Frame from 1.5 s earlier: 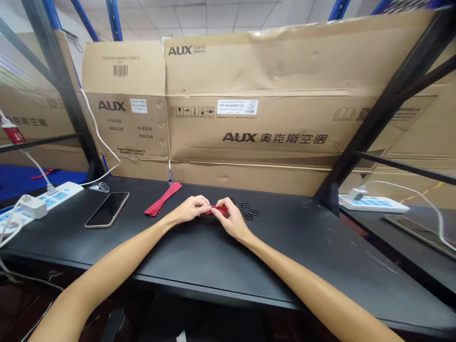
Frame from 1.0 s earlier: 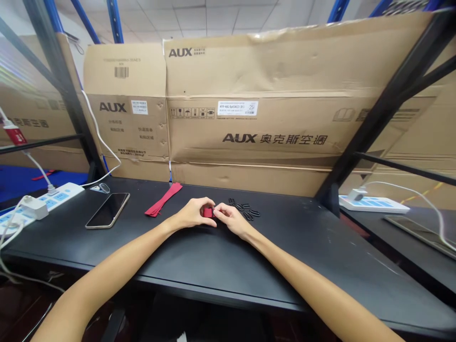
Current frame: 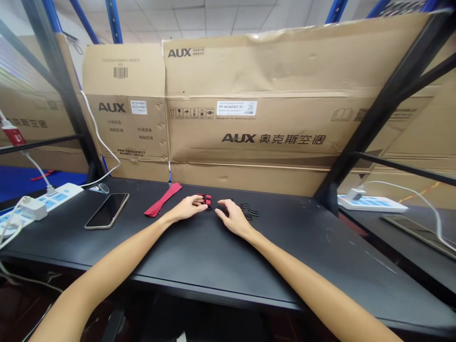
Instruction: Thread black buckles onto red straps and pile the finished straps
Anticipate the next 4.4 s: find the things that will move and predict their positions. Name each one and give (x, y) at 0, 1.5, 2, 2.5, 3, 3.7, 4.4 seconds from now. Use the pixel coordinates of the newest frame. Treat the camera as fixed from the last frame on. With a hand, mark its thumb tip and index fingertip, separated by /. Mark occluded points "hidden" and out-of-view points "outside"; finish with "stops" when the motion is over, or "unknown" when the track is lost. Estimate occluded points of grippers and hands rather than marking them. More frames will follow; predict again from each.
red strap with black buckles: (207, 201) (205, 191) stops
red strap: (163, 199) (163, 199) (174, 188) (173, 190) (192, 207) (192, 209) (200, 210)
left hand: (207, 206)/(207, 199) (205, 216)/(203, 200) (178, 199)/(175, 194) (165, 197)/(166, 193) (192, 197)/(195, 199) (197, 210)/(198, 212) (201, 221)/(209, 220)

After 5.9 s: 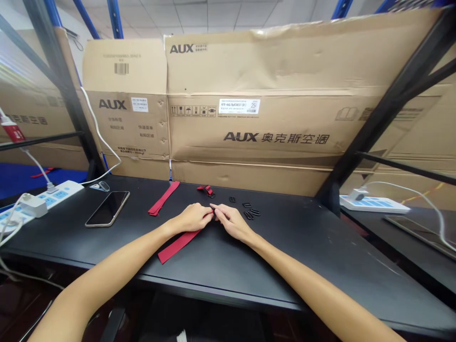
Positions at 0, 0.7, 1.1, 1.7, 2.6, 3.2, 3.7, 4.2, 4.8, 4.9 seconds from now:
red strap: (181, 243) (184, 230) (198, 210) (191, 215) (185, 222) (183, 225) (182, 225) (185, 229) (189, 228) (190, 228)
black ring buckle: hidden (214, 210) (197, 220) (182, 223) (177, 227) (177, 229) (177, 230) (184, 231) hidden hidden
black slider buckle: hidden hidden hidden hidden (219, 204) (216, 209) (214, 209) (213, 212) stops
left hand: (211, 214)/(212, 218) (210, 215)/(209, 216) (193, 196)/(198, 195) (207, 206)/(209, 201) (208, 207)/(208, 210) (208, 212)/(208, 215) (209, 212)/(208, 215) (213, 213)/(217, 209) (212, 211)/(209, 214) (211, 212)/(207, 213)
right hand: (216, 210)/(209, 206) (219, 207)/(218, 208) (209, 226)/(204, 216) (214, 216)/(212, 210) (221, 206)/(218, 199) (219, 210)/(213, 206) (219, 211)/(213, 206) (215, 212)/(214, 211) stops

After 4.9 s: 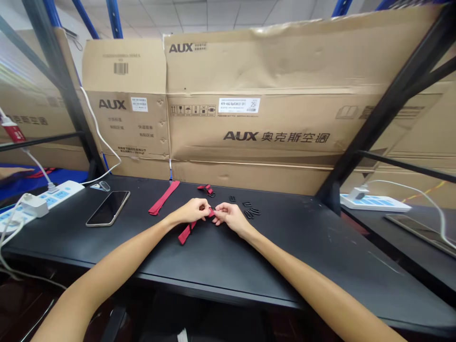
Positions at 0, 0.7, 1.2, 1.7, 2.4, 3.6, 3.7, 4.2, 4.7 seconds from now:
red strap: (190, 227) (191, 229) (190, 229) (193, 228) (214, 211) (209, 213) (209, 213) (207, 213) (211, 214)
left hand: (211, 212)/(207, 213) (212, 212)/(209, 213) (214, 213)/(212, 210) (214, 217)/(211, 208) (211, 219)/(208, 213) (203, 206)/(203, 205) (206, 212)/(208, 208) (209, 207)/(204, 213) (211, 211)/(206, 217)
right hand: (213, 211)/(215, 211) (215, 212)/(212, 212) (213, 213)/(213, 218) (219, 207)/(220, 213) (224, 207)/(223, 212) (214, 215)/(215, 211) (214, 214)/(215, 210) (215, 213)/(213, 206) (212, 218)/(210, 209)

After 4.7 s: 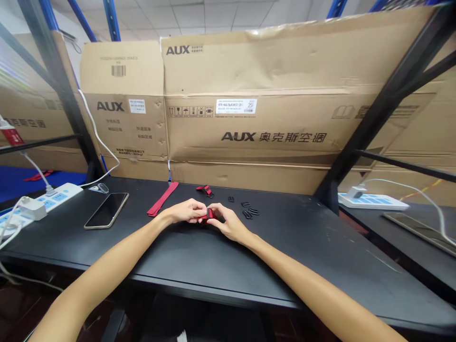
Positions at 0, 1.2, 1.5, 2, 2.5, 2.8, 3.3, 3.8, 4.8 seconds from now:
left hand: (209, 212)/(204, 218) (212, 213)/(213, 211) (209, 206)/(207, 209) (209, 206)/(203, 212) (209, 211)/(204, 217) (210, 213)/(206, 220) (208, 213)/(205, 218) (208, 214)/(206, 218) (216, 222)/(215, 209)
right hand: (210, 219)/(208, 210) (209, 218)/(210, 213) (210, 219)/(208, 213) (210, 218)/(207, 209) (208, 222)/(208, 213) (207, 222)/(209, 215) (206, 221)/(210, 214) (206, 221)/(208, 215) (213, 209)/(214, 214)

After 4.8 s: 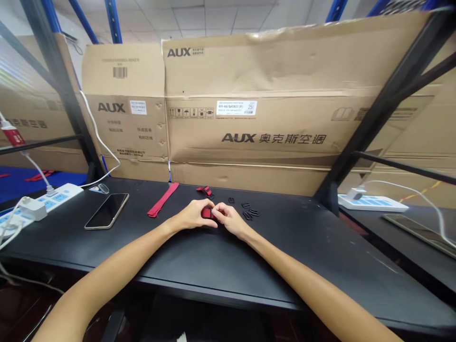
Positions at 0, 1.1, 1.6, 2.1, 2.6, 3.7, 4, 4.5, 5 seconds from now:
red strap: (207, 214) (204, 208) (201, 190) stops
red strap: hidden hidden hidden hidden hidden (178, 206) (184, 204) (163, 190) (200, 211)
red strap: (163, 199) (163, 199) (163, 199) (163, 199) (163, 199) (175, 201) (176, 198) (175, 196) (174, 194)
left hand: (217, 223)/(215, 209) (205, 198)/(204, 204) (205, 215)/(204, 200) unknown
right hand: (213, 210)/(214, 214) (221, 201)/(221, 202) (211, 223)/(211, 207) (211, 222)/(211, 206) (211, 222)/(212, 206) (212, 219)/(213, 208) (221, 213)/(217, 207) stops

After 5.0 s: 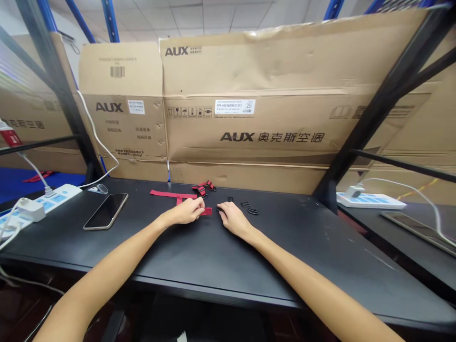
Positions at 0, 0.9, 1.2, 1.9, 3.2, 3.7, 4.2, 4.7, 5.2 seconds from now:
red strap: (199, 211) (182, 205) (182, 204) (183, 204) (199, 217) (195, 222) (192, 224) (187, 226) (185, 229)
black ring buckle: (219, 209) (214, 207) (212, 209) (211, 208) (197, 232) (185, 236) (181, 234) stops
black slider buckle: hidden hidden hidden hidden hidden hidden (213, 217) (219, 202) (215, 207)
left hand: (203, 209)/(204, 211) (208, 212)/(207, 215) (208, 210)/(206, 214) (209, 211)/(209, 215) (203, 203)/(208, 204) (209, 211)/(211, 200) (209, 206)/(208, 211) (209, 209)/(211, 212) (209, 211)/(213, 214)
right hand: (221, 211)/(216, 206) (213, 210)/(209, 206) (213, 212)/(209, 203) (214, 211)/(212, 208) (219, 207)/(224, 198) (213, 214)/(211, 209) (217, 219)/(214, 213) (223, 201)/(220, 197) (220, 206)/(215, 203)

